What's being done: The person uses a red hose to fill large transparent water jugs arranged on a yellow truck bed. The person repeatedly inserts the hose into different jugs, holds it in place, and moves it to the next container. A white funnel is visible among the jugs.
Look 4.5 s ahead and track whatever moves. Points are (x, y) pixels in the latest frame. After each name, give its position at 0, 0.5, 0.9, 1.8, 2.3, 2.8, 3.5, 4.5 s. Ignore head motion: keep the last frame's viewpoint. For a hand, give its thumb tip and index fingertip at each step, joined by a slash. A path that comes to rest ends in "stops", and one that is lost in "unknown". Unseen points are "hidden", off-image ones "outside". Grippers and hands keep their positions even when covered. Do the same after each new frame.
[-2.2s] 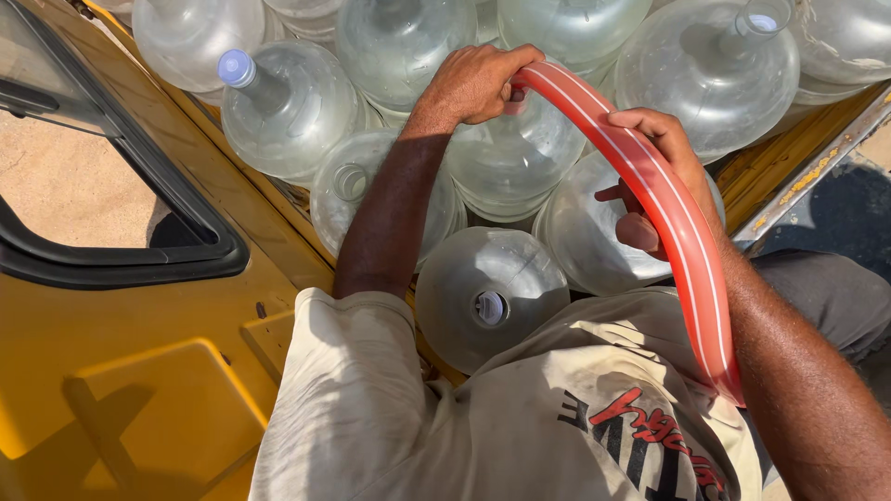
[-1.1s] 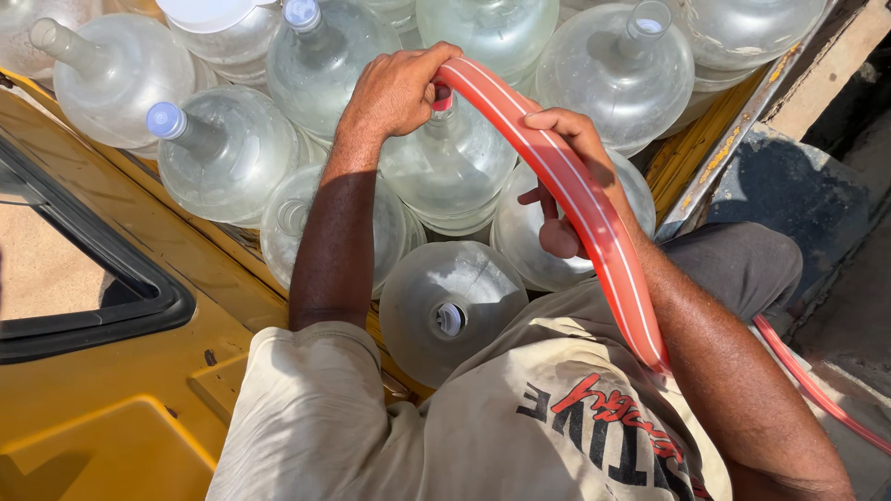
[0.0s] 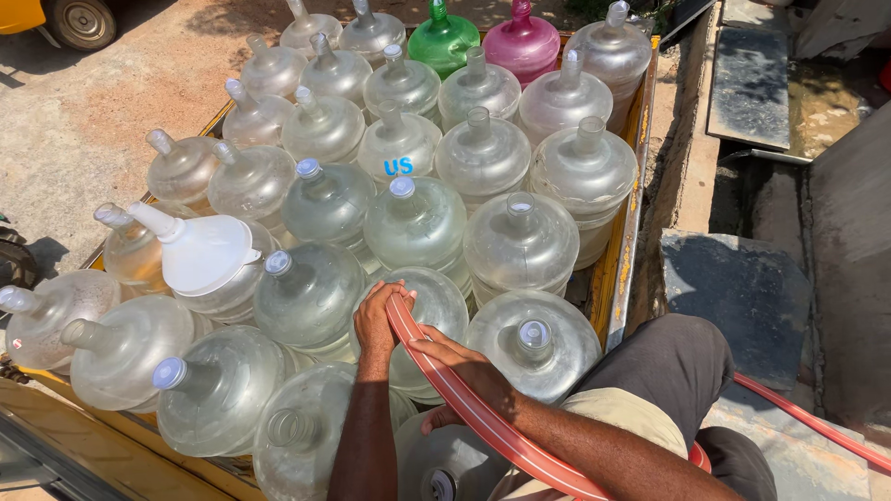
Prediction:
red hose with white stripes: (462, 401) (469, 405) (465, 384) (470, 393) (464, 393) (468, 390) (488, 346) (501, 301)
left hand: (415, 294)/(403, 295) (412, 297)/(401, 298) (414, 288)/(403, 291) (406, 292)/(395, 291) (405, 290)/(393, 289) (407, 289)/(395, 288) (398, 292)/(397, 272) (383, 265)/(385, 268)
right hand: (425, 439)/(413, 343) (433, 434)/(421, 346) (433, 422)/(423, 332) (431, 399)/(425, 333) (425, 426)/(421, 337) (426, 415)/(422, 329) (430, 350)/(419, 297) (438, 317)/(431, 268)

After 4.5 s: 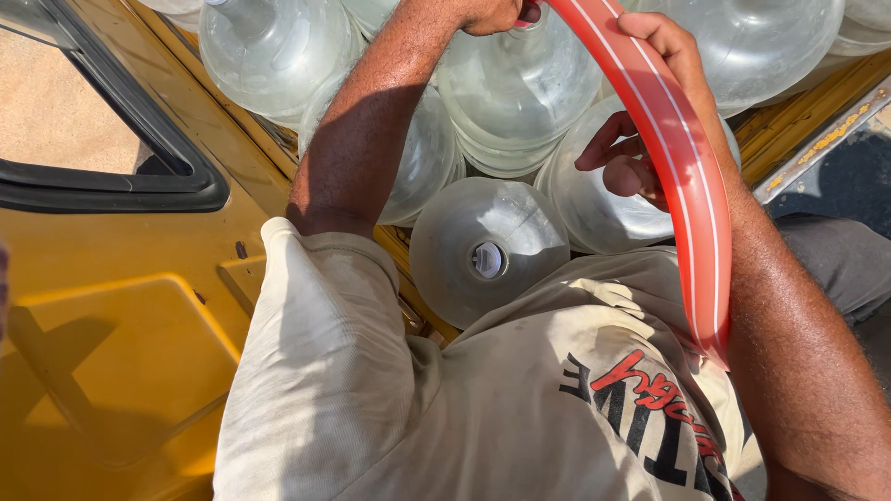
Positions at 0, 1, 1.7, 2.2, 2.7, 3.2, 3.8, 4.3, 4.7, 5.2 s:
red hose with white stripes: (671, 139) (677, 140) (675, 142) (686, 136) (687, 134) (688, 134) (685, 132) (683, 135) (684, 136) (635, 143)
left hand: (521, 5)/(519, 10) outside (530, 1)/outside outside outside outside outside outside outside/(531, 1) (472, 2)/outside
right hand: (594, 118)/(628, 27) (637, 93)/(650, 26) (637, 85)/(649, 24) (628, 137)/(655, 34) (622, 175)/(668, 32) (596, 162)/(668, 27) (631, 183)/(667, 30) (608, 132)/(659, 27) (609, 146)/(661, 29) (574, 179)/(597, 56)

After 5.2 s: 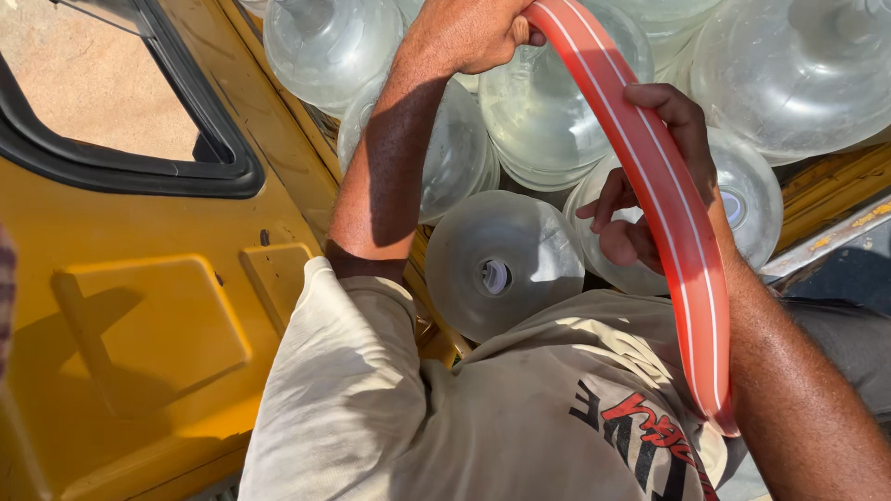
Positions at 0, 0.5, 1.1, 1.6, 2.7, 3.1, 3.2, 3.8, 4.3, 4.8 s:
red hose with white stripes: (661, 181) (522, 240) (537, 296) (530, 297) (538, 287) (558, 303) (552, 300) (525, 280) (488, 261) (463, 239)
pale blue jug cap: hidden hidden (542, 40) (557, 51) hidden hidden hidden hidden (585, 60) hidden
left hand: (522, 27)/(534, 10) (366, 134)/(373, 98) (531, 46)/(535, 18) (567, 67)/(551, 33) (583, 56)/(580, 51) (579, 64)/(579, 56) (580, 66)/(580, 54) (582, 58)/(583, 52) (573, 80)/(570, 78) (578, 77)/(579, 75)
right hand: (589, 208)/(630, 93) (458, 269)/(427, 159) (533, 289)/(527, 207) (537, 292)/(546, 210) (533, 294)/(526, 215) (524, 336)/(516, 239) (517, 332)/(496, 244) (505, 316)/(490, 242) (499, 311)/(484, 252) (497, 288)/(481, 259)

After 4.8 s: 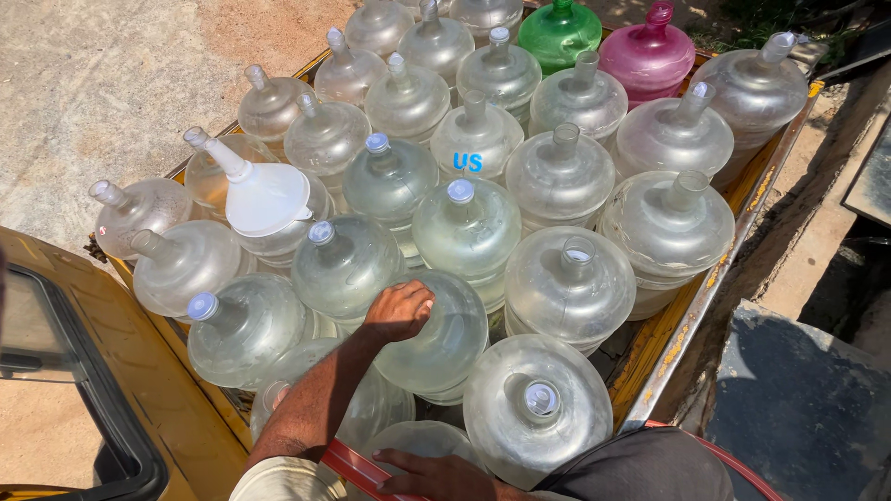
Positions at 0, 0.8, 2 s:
red hose with white stripes: (365, 473) (365, 473) (420, 433)
left hand: (427, 302)/(429, 299) (430, 303)/(431, 298) (301, 395)/(268, 378)
right hand: outside/(385, 487) (399, 499)/(381, 487) (430, 488)/(389, 426)

